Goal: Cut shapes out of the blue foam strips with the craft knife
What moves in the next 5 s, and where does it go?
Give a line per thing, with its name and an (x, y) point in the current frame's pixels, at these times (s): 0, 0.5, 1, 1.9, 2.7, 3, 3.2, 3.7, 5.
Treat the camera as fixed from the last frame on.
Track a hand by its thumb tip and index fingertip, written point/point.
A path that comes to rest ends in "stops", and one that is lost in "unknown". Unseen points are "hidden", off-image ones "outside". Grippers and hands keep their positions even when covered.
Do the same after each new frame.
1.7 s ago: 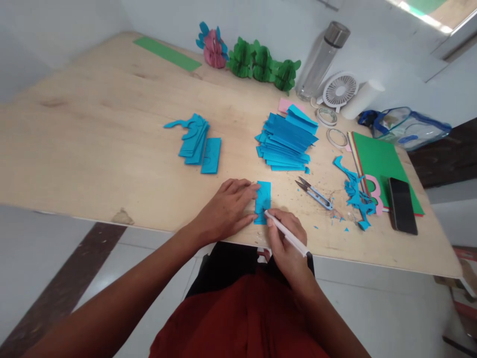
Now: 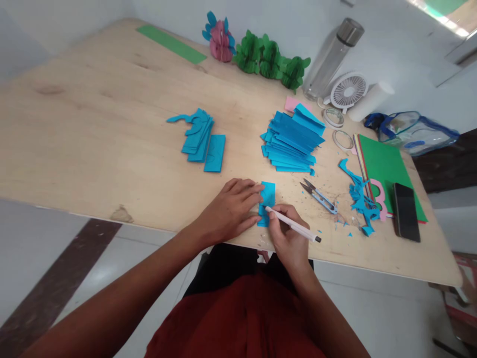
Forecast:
white pen: (292, 223) (296, 227) (296, 228) (297, 231) (298, 232) (297, 232) (295, 233) (290, 232) (292, 227)
right hand: (273, 213)/(270, 212) (276, 216)/(274, 215) (276, 217)/(274, 216) (277, 219)/(275, 219) (277, 222)/(275, 221) (276, 223)/(274, 222) (274, 223)/(272, 222) (270, 222)/(267, 223) (272, 220)/(268, 222)

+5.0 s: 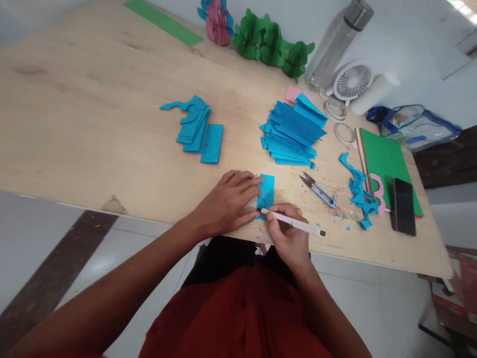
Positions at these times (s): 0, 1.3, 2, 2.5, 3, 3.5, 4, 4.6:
white pen: (291, 221) (299, 223) (298, 221) (298, 223) (293, 223) (298, 222) (298, 221) (292, 208)
right hand: (271, 213)/(267, 215) (277, 212)/(275, 213) (277, 209)/(274, 211) (276, 212)/(274, 214) (272, 213)/(269, 216) (276, 213)/(273, 214) (277, 212)/(274, 214) (275, 197)/(269, 192)

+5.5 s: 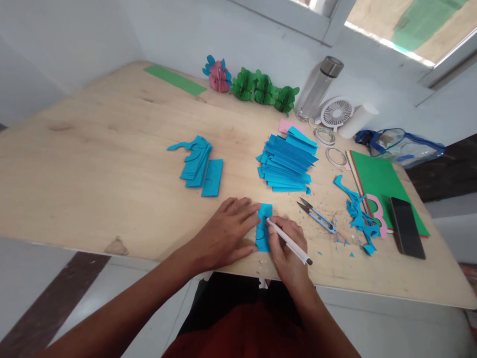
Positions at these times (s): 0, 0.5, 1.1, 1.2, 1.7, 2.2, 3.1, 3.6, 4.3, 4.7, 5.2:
white pen: (288, 240) (288, 240) (290, 234) (289, 229) (286, 229) (287, 228) (285, 229) (287, 231) (290, 232) stops
right hand: (273, 229)/(266, 223) (272, 229)/(266, 224) (271, 224)/(266, 220) (270, 220)/(265, 216) (268, 219)/(262, 216) (268, 218)/(262, 216) (267, 218)/(261, 217) (269, 220)/(264, 218) stops

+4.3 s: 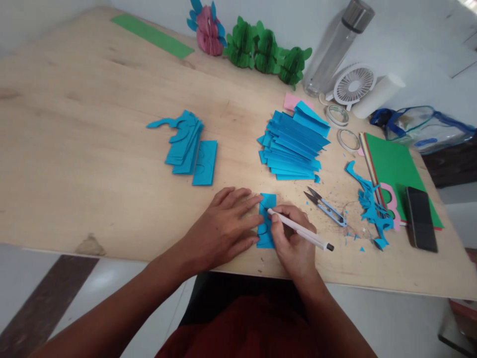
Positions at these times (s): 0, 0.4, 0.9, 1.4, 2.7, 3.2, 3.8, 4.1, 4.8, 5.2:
white pen: (299, 229) (300, 230) (301, 229) (301, 230) (297, 229) (309, 224) (299, 224) (297, 224) (300, 225) (303, 226)

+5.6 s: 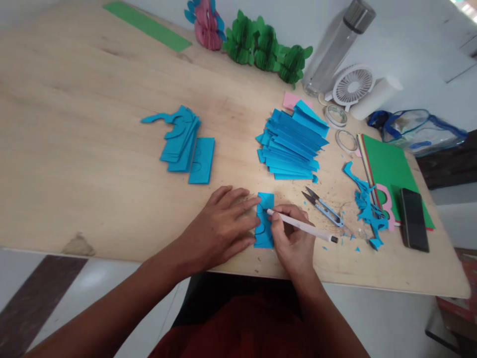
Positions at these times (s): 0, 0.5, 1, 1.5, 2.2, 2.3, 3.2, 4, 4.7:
white pen: (300, 225) (299, 229) (296, 224) (300, 217) (319, 226) (321, 226) (320, 227) (326, 235) (339, 245)
blue rectangular strip: (265, 220) (265, 222) (266, 221) (265, 218) (270, 225) (271, 220) (217, 159) (212, 156) (212, 156)
blue curvy cutout template: (262, 222) (262, 222) (264, 222) (264, 221) (291, 219) (293, 217) (294, 214) (302, 213) (308, 210)
blue rectangular strip: hidden hidden hidden hidden hidden hidden hidden (295, 129) (277, 190)
left hand: (253, 234)/(260, 226) (253, 235)/(260, 227) (257, 223)/(257, 219) (254, 218)/(257, 219) (266, 230)/(266, 221) (271, 250)/(274, 241) (221, 177)/(220, 180) (285, 140)/(284, 142) (268, 181)/(266, 184)
right hand: (277, 214)/(271, 215) (283, 212)/(274, 203) (285, 211)/(279, 198) (290, 212)/(283, 198) (298, 213)/(296, 204) (301, 212)/(298, 205) (303, 212)/(299, 204) (311, 211)/(308, 204) (318, 211)/(315, 205)

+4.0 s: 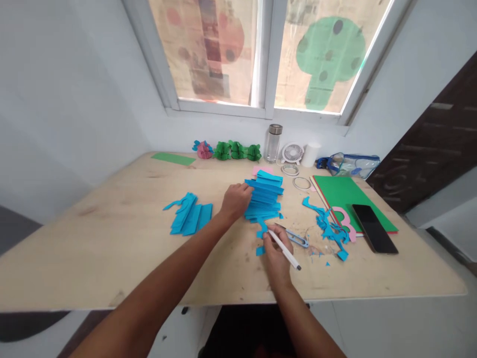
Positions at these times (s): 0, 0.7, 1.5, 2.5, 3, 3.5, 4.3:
white pen: (283, 249) (290, 252) (288, 247) (289, 248) (283, 247) (280, 247) (266, 257)
blue curvy cutout template: (262, 237) (265, 234) (265, 235) (264, 234) (259, 237) (256, 238) (248, 249)
blue rectangular strip: (253, 186) (247, 228) (244, 248) (240, 244) (238, 246) (238, 246) (248, 247)
left hand: (249, 194)/(250, 195) (238, 223)/(240, 226) (242, 237)/(245, 238) (234, 250)/(235, 243) (229, 256)/(237, 252) (227, 260)/(237, 253) (238, 264)/(244, 259)
right hand: (266, 233)/(267, 230) (269, 232)/(271, 230) (267, 232)/(270, 228) (267, 233)/(271, 229) (260, 233)/(264, 231) (258, 235)/(262, 231) (252, 242)/(251, 239)

